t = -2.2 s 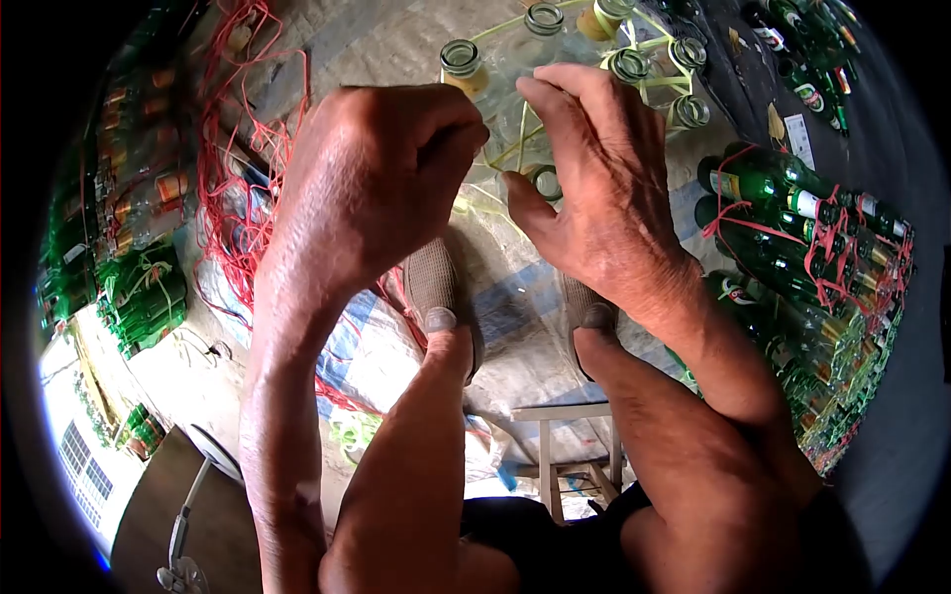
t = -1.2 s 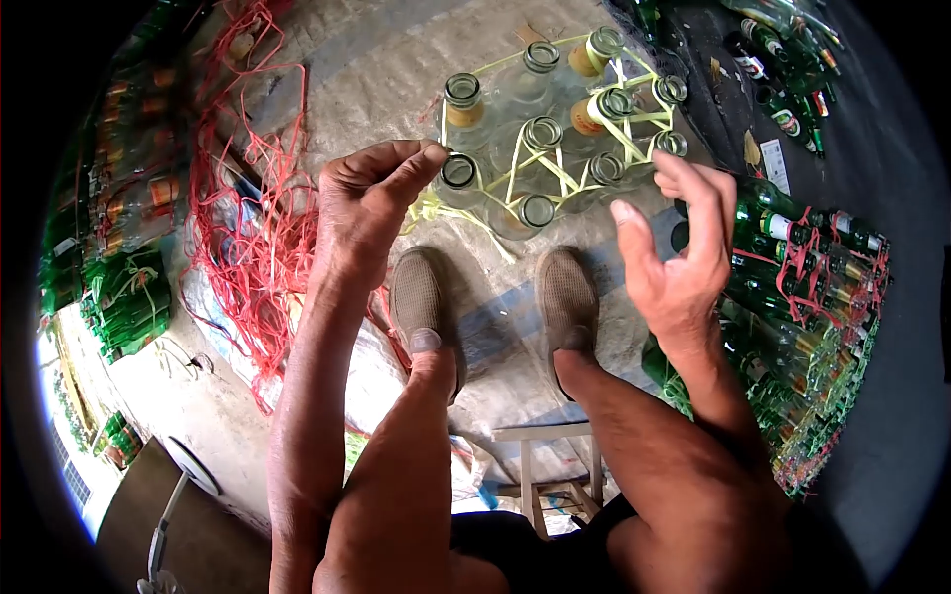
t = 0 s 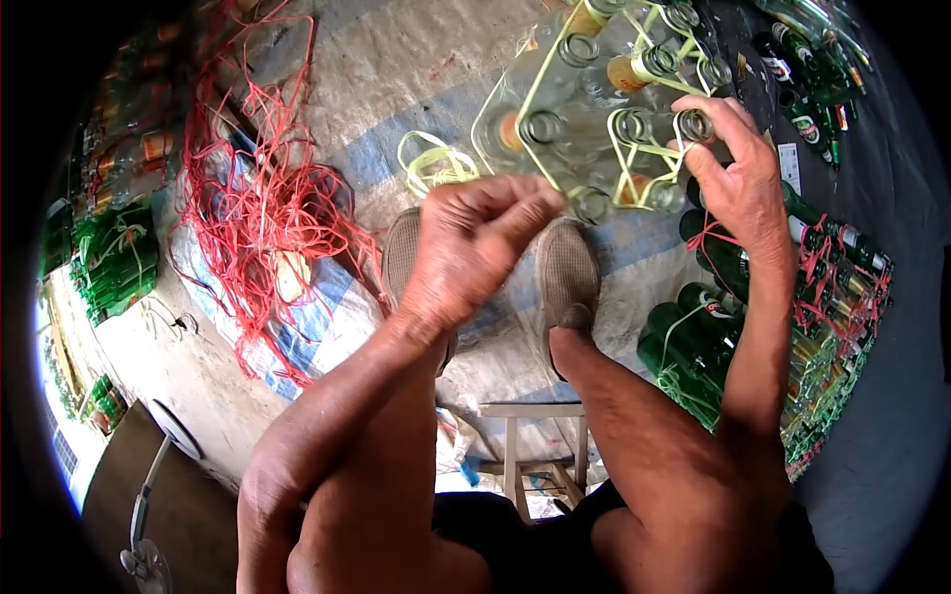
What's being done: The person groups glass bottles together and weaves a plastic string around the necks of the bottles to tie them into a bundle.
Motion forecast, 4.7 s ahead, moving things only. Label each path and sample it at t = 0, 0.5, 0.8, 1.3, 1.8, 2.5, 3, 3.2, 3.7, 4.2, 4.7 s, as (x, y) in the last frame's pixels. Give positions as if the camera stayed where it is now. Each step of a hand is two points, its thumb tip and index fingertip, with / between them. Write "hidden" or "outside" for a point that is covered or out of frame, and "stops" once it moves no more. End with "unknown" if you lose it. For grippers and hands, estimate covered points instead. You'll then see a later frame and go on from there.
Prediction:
yellow-green plastic string: (557, 193) (591, 220) (586, 215) (567, 195) (561, 185) (573, 187) (604, 188) (607, 173) (595, 172) (575, 174) (549, 179)
left hand: (555, 202)/(557, 200) (583, 233)/(591, 233) (571, 224)/(578, 221) (566, 198)/(559, 212) (560, 185)/(557, 198) (572, 193)/(562, 215) (569, 200)/(564, 213) (569, 197)/(564, 210) (565, 199)/(566, 209) (539, 202)/(547, 210) (521, 199)/(530, 204)
right hand: (687, 144)/(680, 106) (731, 129)/(705, 79) (653, 187)/(613, 171) (629, 188)/(582, 192) (628, 191)/(598, 187) (639, 188)/(626, 175) (677, 174)/(704, 168) (688, 149)/(712, 142) (661, 97)/(664, 89) (644, 98)/(644, 88) (597, 222)/(604, 184)

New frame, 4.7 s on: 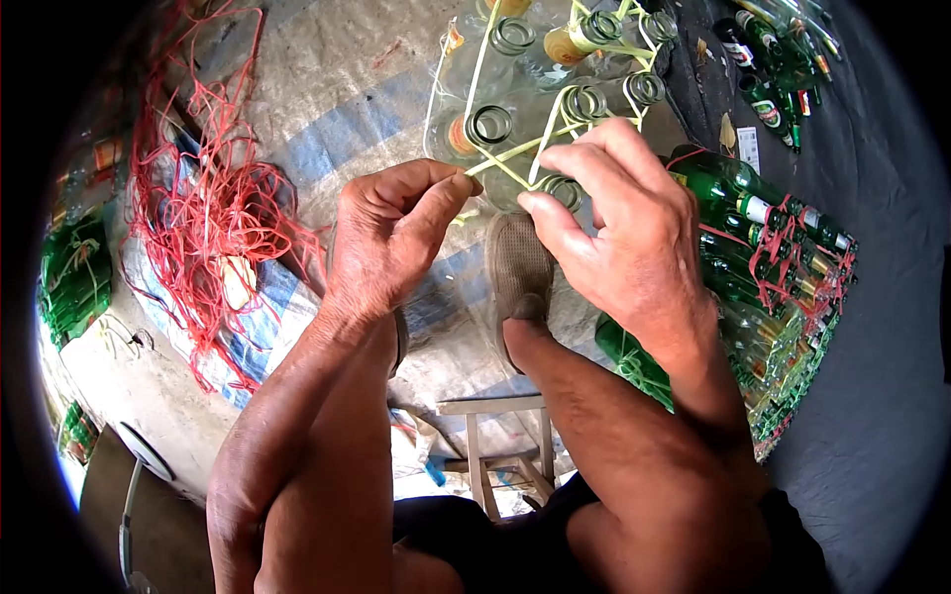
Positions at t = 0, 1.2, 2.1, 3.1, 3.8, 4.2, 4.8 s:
bundle of clear glass bottles: (542, 89) (571, 76) (560, 86) (554, 85) (534, 94) stops
yellow-green plastic string: (493, 162) (539, 162) (477, 93) (489, 127) (550, 186) (538, 192) (546, 175)
left hand: (462, 184)/(472, 190) (503, 129)/(508, 121) (473, 90)/(466, 88) (489, 142)/(490, 151) (536, 204)/(543, 193) (525, 189)/(522, 192) (545, 182)/(545, 189)
right hand: (546, 205)/(552, 163) (550, 183)/(560, 184) (541, 195)/(551, 183) (578, 207)/(599, 169) (657, 199)/(654, 150) (678, 201)/(673, 158) (635, 160)/(610, 143)

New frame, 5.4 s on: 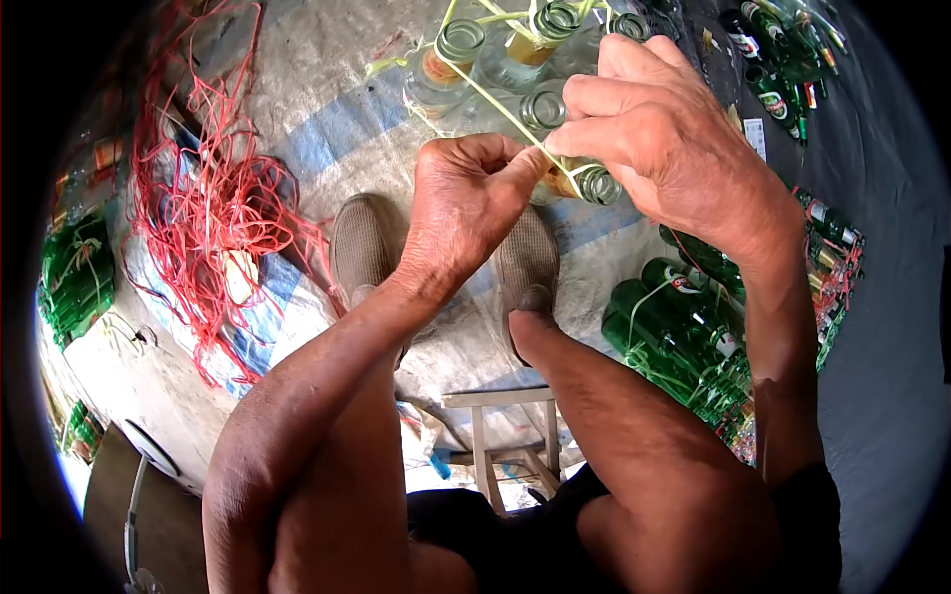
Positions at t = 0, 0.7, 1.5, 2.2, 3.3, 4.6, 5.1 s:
yellow-green plastic string: (545, 151) (541, 147) (583, 150) (578, 137) (549, 158) (525, 253) (496, 248)
left hand: (546, 154)/(541, 174) (538, 147)/(525, 177) (539, 162)/(540, 169) (554, 163)/(548, 173) (534, 177)/(539, 193) (481, 158)/(487, 170) (486, 149)/(491, 157)
right hand: (600, 150)/(570, 148) (619, 158)/(582, 151) (677, 149)/(684, 139) (661, 82)/(664, 74) (644, 71)/(641, 66) (612, 291)/(626, 296) (536, 345)/(536, 315)

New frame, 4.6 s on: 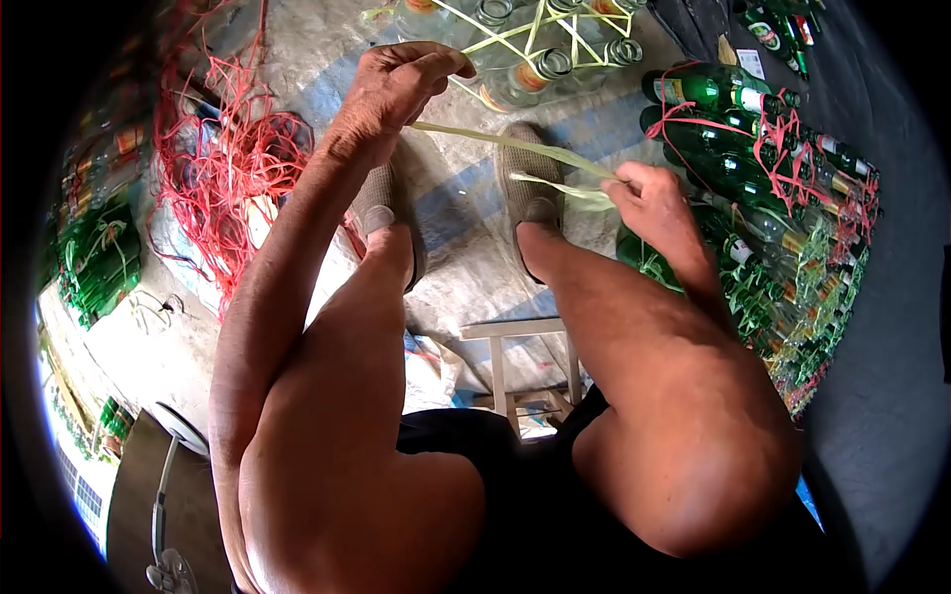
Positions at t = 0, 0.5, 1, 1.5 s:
yellow-green plastic string: (513, 143) (480, 130) (467, 112) (518, 54)
left hand: (457, 57)/(467, 70) (461, 50)/(469, 60) (453, 60)/(456, 63) (488, 7)/(490, 4)
right hand: (607, 185)/(624, 192) (527, 220)/(528, 197) (537, 60)/outside (533, 53)/(566, 10)

